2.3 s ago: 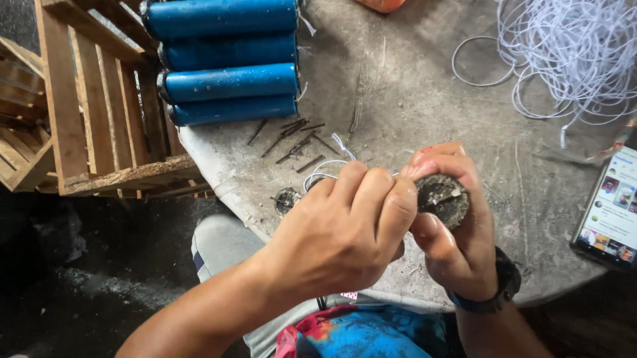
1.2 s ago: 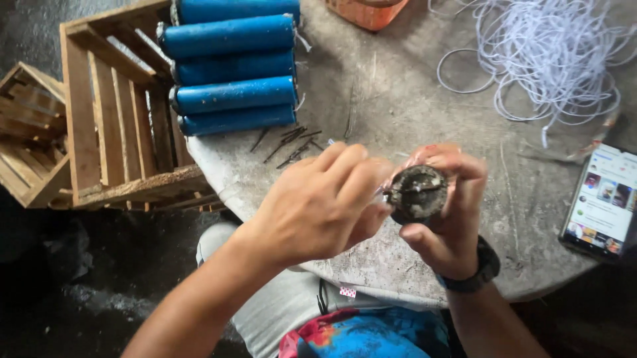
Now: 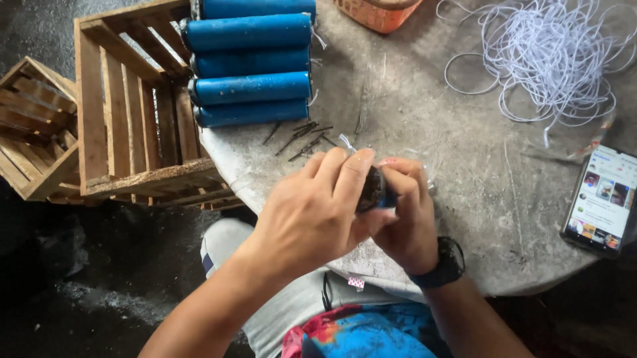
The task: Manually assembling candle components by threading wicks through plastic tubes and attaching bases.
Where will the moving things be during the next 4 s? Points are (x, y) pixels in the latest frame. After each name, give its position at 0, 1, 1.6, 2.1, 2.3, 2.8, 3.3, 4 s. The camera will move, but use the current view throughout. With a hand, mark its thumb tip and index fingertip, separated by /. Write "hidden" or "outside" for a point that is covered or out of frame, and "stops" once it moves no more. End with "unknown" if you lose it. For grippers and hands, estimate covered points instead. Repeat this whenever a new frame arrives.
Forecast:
blue tube with metal base: (376, 192) (378, 200) (404, 197) (417, 196) (416, 195) (417, 188) (430, 181) (407, 177)
left hand: (395, 213)/(368, 153) (393, 214)/(369, 173) (395, 246)/(385, 168) (379, 214)/(400, 165) (385, 215)/(397, 163) (399, 212)/(397, 157) (413, 206)/(409, 153) (380, 186)/(394, 145)
right hand: (370, 207)/(384, 173) (364, 209)/(378, 179) (386, 222)/(407, 172) (402, 226)/(419, 167) (398, 223)/(415, 167) (407, 202)/(407, 164) (427, 199)/(435, 155) (423, 175)/(411, 152)

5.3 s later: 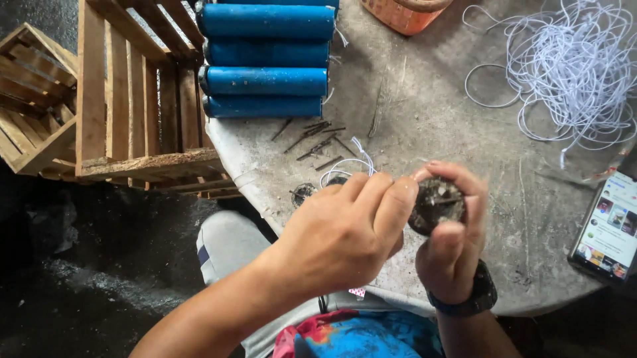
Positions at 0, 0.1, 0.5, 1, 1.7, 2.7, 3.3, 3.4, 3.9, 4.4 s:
blue tube with metal base: (437, 206) (438, 206) (440, 206) (412, 211) (404, 269) (400, 268) (402, 262) (400, 257) (392, 255) (398, 235)
left hand: (408, 214)/(414, 173) (415, 219)/(412, 177) (410, 206)/(414, 172) (399, 224)/(400, 163) (385, 323)/(405, 247) (354, 285)/(384, 246) (355, 279)/(390, 242) (359, 275)/(390, 235) (351, 272)/(389, 231) (333, 263)/(336, 198)
right hand: (457, 232)/(432, 174) (422, 230)/(439, 179) (442, 214)/(435, 178) (394, 241)/(414, 183) (377, 311)/(382, 253) (379, 310)/(377, 263) (382, 301)/(371, 241) (381, 290)/(372, 235) (372, 287)/(373, 224) (377, 268)/(382, 207)

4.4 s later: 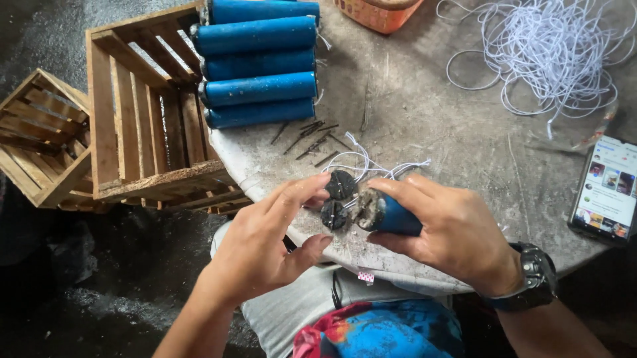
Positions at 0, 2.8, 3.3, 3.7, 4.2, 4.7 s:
blue tube with metal base: (392, 214) (262, 61) stops
open blue plastic tube: hidden (184, 113) (18, 132) (185, 149) (328, 171) (538, 248)
left hand: (328, 238)/(324, 178) (167, 110)/(157, 108) outside (77, 208)/(71, 145) (250, 201)/(256, 151) (329, 208)/(327, 183)

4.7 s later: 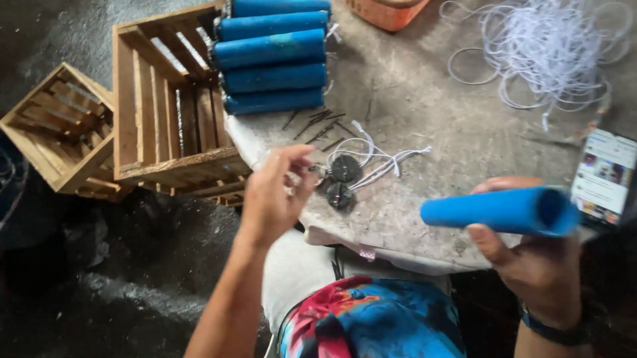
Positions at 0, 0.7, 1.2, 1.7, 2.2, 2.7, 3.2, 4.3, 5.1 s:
open blue plastic tube: (498, 212) (433, 215) (446, 205) stops
round metal base with white wick: (317, 175) (322, 141) (328, 104) (459, 242) (427, 235) (416, 223) (413, 224) (427, 243) (413, 236)
left hand: (318, 178)/(318, 155) (313, 185)/(324, 163) (331, 123)/(343, 79) (451, 214)/(508, 149) (457, 260)/(502, 221) (458, 252)/(505, 210) (464, 249)/(500, 206) (477, 253)/(499, 214) (385, 243)/(396, 221)
right hand: (471, 227)/(494, 192) (421, 241)/(437, 199) (503, 222)/(507, 178) (519, 284)/(523, 256) (459, 277)/(456, 271) (436, 248)/(439, 236) (443, 249)/(441, 239) (442, 241)/(445, 229) (513, 293)/(528, 285)

